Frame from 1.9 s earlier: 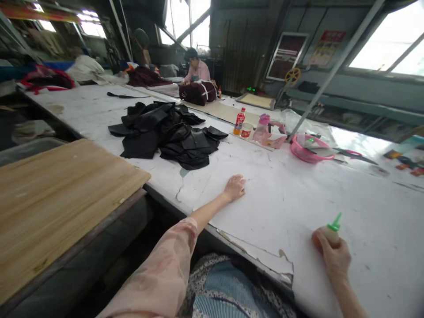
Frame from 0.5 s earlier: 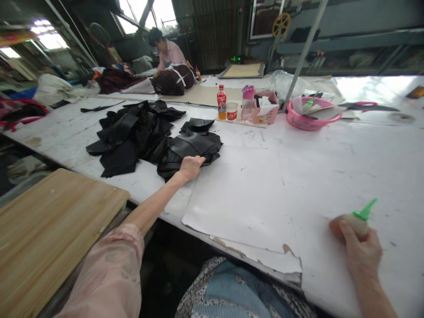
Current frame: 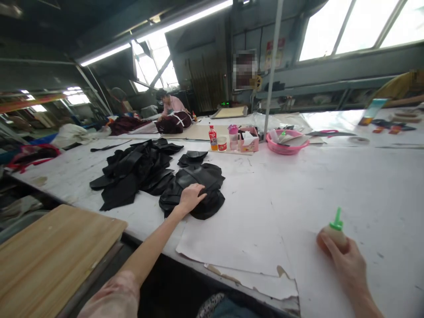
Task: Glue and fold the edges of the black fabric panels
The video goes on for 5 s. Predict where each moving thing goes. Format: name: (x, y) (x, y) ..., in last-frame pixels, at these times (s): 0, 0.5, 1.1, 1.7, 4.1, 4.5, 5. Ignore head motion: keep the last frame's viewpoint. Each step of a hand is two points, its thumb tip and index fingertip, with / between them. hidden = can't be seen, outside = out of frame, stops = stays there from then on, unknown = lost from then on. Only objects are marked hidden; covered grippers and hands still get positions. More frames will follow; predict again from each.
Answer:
black fabric panel: hidden (211, 167) (295, 257) (293, 249) (329, 252) (326, 248) (326, 248)
left hand: (204, 196)/(204, 192) (201, 172)/(200, 174) (269, 251)/(273, 234) (266, 232)/(264, 232) (344, 248)/(328, 237) (266, 203)/(265, 197) (193, 176)/(192, 177)

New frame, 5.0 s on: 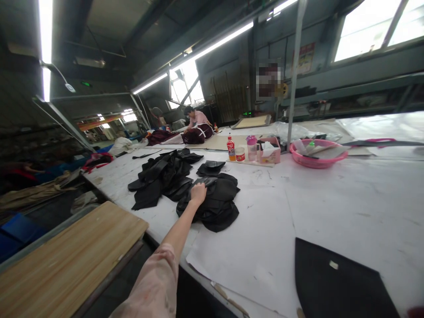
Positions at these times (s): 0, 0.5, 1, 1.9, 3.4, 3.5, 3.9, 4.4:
glue bottle with green nozzle: hidden outside outside outside outside outside (348, 284) (406, 312)
black fabric panel: (207, 184) (239, 229) (259, 275) (252, 268) (253, 248) (254, 246) (255, 247) (316, 289)
left hand: (207, 187)/(206, 187) (230, 221)/(228, 216) (240, 313)/(246, 297) (241, 286)/(238, 293) (260, 247)/(262, 239) (259, 244)/(261, 235) (261, 228)/(260, 232) (311, 237)/(309, 236)

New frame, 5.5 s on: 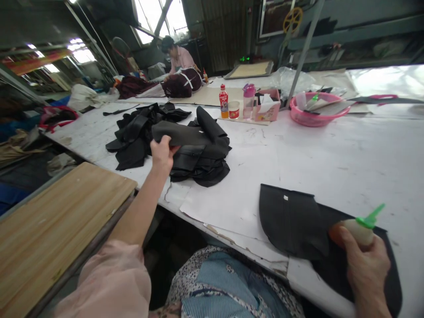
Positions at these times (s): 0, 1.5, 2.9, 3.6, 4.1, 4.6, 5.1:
glue bottle with green nozzle: (353, 232) (352, 234) hidden (334, 226) (318, 221) (319, 223) (320, 226)
black fabric panel: (189, 134) (235, 204) (241, 216) (268, 226) stops
black fabric panel: hidden hidden hidden hidden (188, 148) (214, 178) (232, 203)
left hand: (173, 138)/(170, 133) (236, 188)/(235, 188) (256, 189)/(259, 182) (259, 187)/(261, 180) (185, 153)/(186, 153) (200, 160)/(201, 163) (231, 219)/(232, 210)

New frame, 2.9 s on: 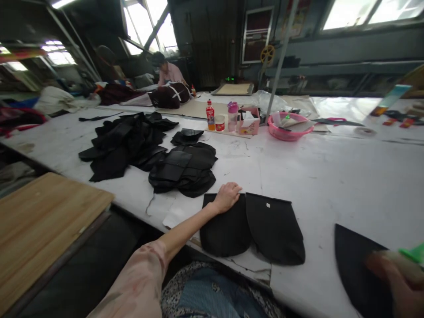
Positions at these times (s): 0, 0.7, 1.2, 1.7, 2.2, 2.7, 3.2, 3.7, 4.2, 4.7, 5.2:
glue bottle with green nozzle: hidden (306, 229) (293, 226) (294, 227) (295, 230) (293, 229) (295, 230) (294, 230) (293, 229) stops
black fabric panel: (225, 226) (250, 233) stops
black fabric panel: hidden hidden (174, 158) (199, 188) (214, 213) (213, 211) (215, 213) (210, 203) (210, 202) (215, 191) (237, 236)
left hand: (239, 198)/(242, 191) (242, 196)/(244, 189) (170, 163)/(172, 163) (185, 171)/(186, 174) (215, 230)/(216, 220) (224, 241)/(218, 235) (211, 183)/(212, 184) (216, 201)/(217, 200) (213, 189)/(213, 189) (210, 169)/(210, 168) (247, 203)/(246, 204)

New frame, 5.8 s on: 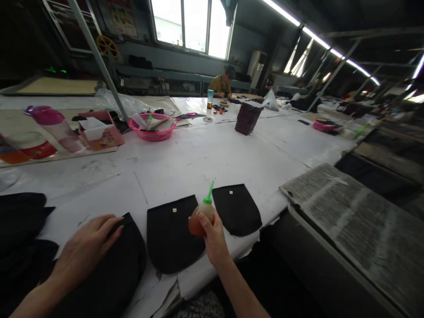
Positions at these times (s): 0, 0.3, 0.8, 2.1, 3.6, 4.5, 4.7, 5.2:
glue bottle with green nozzle: (201, 218) (248, 228) (267, 240) (267, 212) (261, 192) (257, 190) stops
black fabric panel: (237, 208) (237, 208) (227, 212) stops
black fabric panel: (103, 274) (110, 260) stops
left hand: (125, 229)/(127, 221) (225, 213)/(226, 206) (230, 217)/(230, 197) (230, 211)/(230, 198) (230, 210)/(230, 198) unknown
right hand: (202, 215)/(202, 209) (249, 231)/(245, 218) (272, 232)/(265, 233) (271, 209)/(267, 206) (257, 190)/(265, 185) (251, 191)/(262, 182) stops

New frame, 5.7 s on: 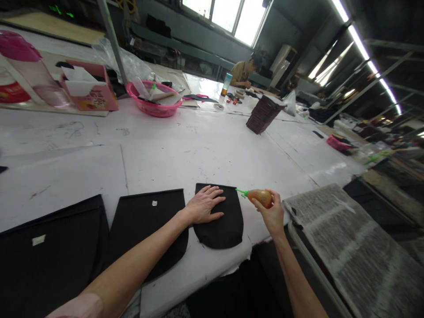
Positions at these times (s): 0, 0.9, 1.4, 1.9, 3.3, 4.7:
glue bottle with green nozzle: (259, 198) (267, 216) (271, 229) (273, 239) (277, 262) (273, 270)
left hand: (224, 215)/(226, 200) (224, 215)/(225, 200) (223, 214)/(225, 200) (232, 234)/(241, 222) (234, 246)/(239, 239) (237, 234)/(241, 228)
right hand: (253, 199)/(265, 190) (261, 218)/(273, 207) (265, 232)/(277, 218) (267, 244)/(281, 229) (272, 266)/(283, 248) (264, 271)/(282, 261)

